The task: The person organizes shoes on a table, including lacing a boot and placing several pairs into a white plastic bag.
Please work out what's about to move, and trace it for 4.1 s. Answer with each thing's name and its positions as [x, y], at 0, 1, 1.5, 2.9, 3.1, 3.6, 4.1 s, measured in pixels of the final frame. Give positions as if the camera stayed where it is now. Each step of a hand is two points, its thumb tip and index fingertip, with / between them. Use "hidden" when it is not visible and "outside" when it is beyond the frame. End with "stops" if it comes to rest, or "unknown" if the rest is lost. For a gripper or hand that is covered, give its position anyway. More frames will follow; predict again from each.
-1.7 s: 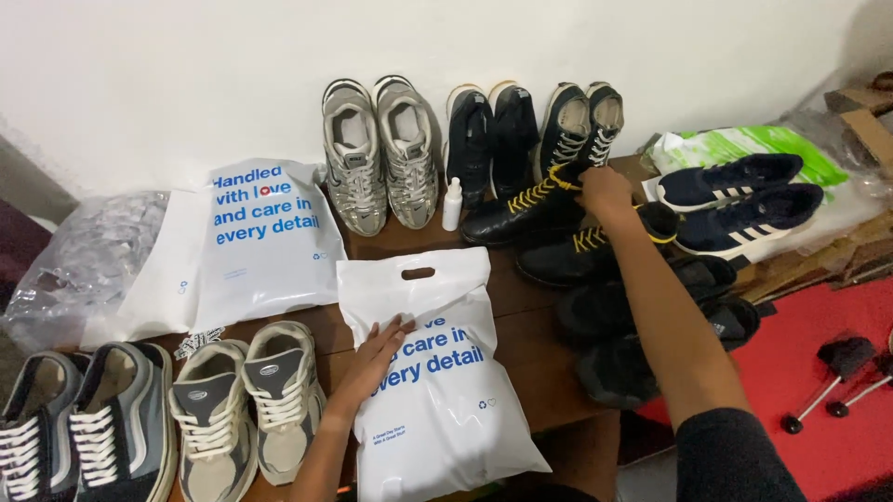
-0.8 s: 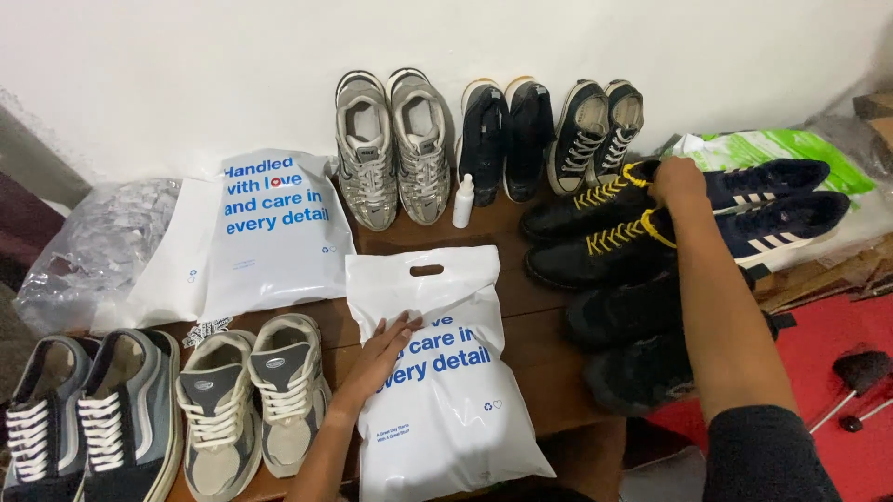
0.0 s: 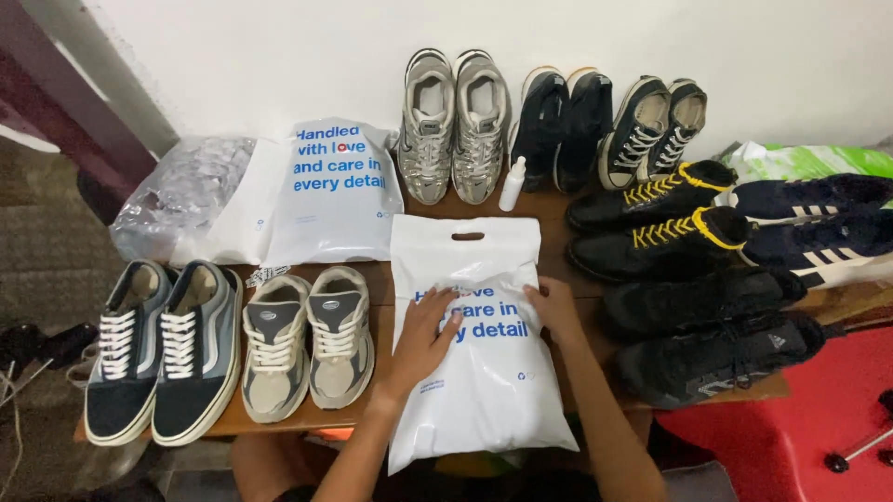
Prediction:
pair of blue-black Vans sneakers: [160, 351] [160, 351] [167, 355] [154, 337] [150, 324] [390, 341] [486, 329]
white printed plastic bag with handle: [474, 335] [455, 332] [442, 335] [472, 339] stops
left hand: [459, 312]/[458, 291] [321, 338]/[299, 296] [176, 291]/[134, 281] [122, 317]/[118, 315] [117, 300]/[96, 310] [385, 282]/[362, 290] [497, 274]/[484, 284]
right hand: [523, 282]/[527, 279] [507, 365]/[524, 318] [519, 359]/[539, 321] [547, 368]/[566, 331] [517, 361]/[529, 326] [497, 346]/[492, 304] [522, 355]/[546, 309]

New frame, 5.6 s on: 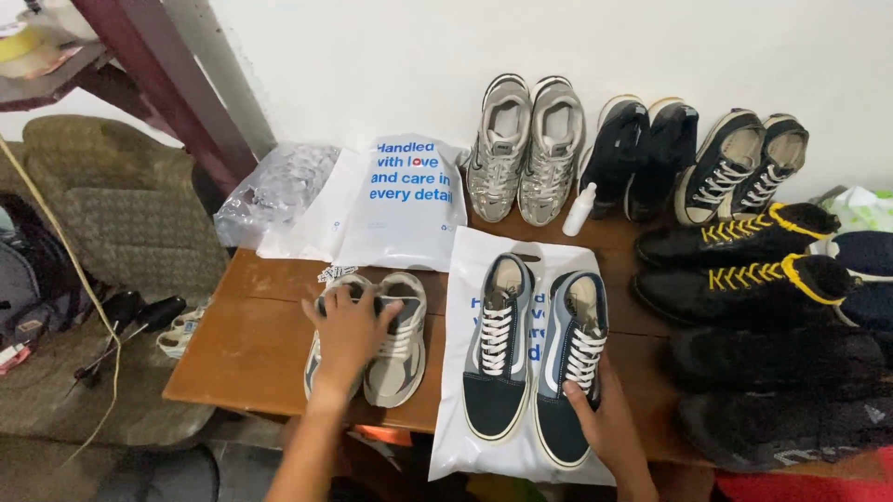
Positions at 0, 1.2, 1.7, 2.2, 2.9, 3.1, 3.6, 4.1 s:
pair of blue-black Vans sneakers: [537, 356] [536, 356] [534, 357] [536, 357] [539, 363] [537, 363] [541, 375] [596, 377]
pair of beige and grey sneakers: [368, 339] [253, 325] [255, 332] [240, 332] stops
white printed plastic bag with handle: [525, 356] [525, 356] [525, 356] [525, 356] [525, 356] [517, 364] [493, 364] [416, 333]
left hand: [397, 302]/[374, 288] [260, 283]/[235, 270] [264, 282]/[236, 288] [420, 310]/[419, 290] [478, 332]/[474, 311] [471, 290]/[453, 286] [454, 299]/[455, 295] [377, 267]/[377, 270]
right hand: [570, 376]/[595, 338] [570, 378]/[587, 340] [570, 378]/[589, 340] [577, 367]/[623, 325] [514, 328]/[530, 323] [517, 324]/[537, 322] [535, 335]/[556, 351] [587, 332]/[612, 347]

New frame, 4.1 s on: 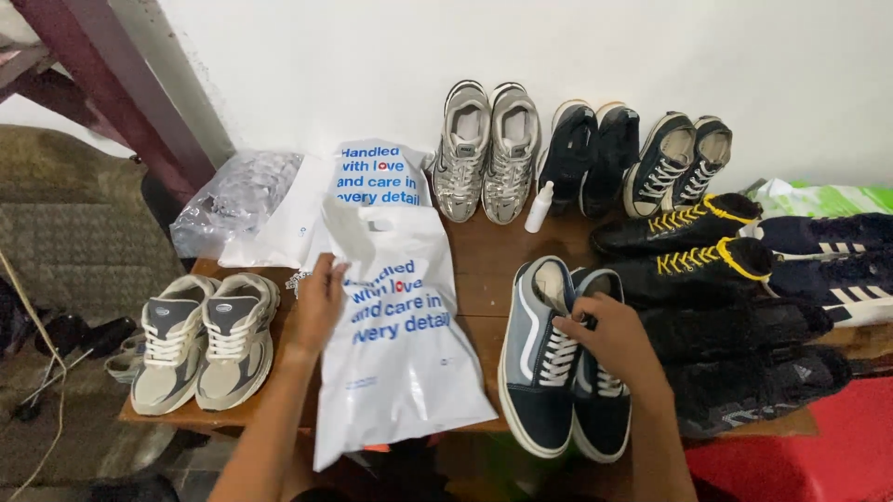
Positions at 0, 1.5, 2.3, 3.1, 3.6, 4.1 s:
pair of blue-black Vans sneakers: [565, 357] [556, 348] [557, 352] [497, 345] [500, 346] [508, 345]
white printed plastic bag with handle: [395, 323] [359, 320] stops
left hand: [350, 267]/[349, 271] [376, 315]/[356, 283] [407, 269]/[392, 241] [500, 372]/[460, 326] stops
right hand: [555, 315]/[578, 328] [411, 317]/[429, 297] [582, 369]/[620, 344] [509, 363]/[543, 330] [518, 362]/[556, 343] [519, 355]/[561, 338]

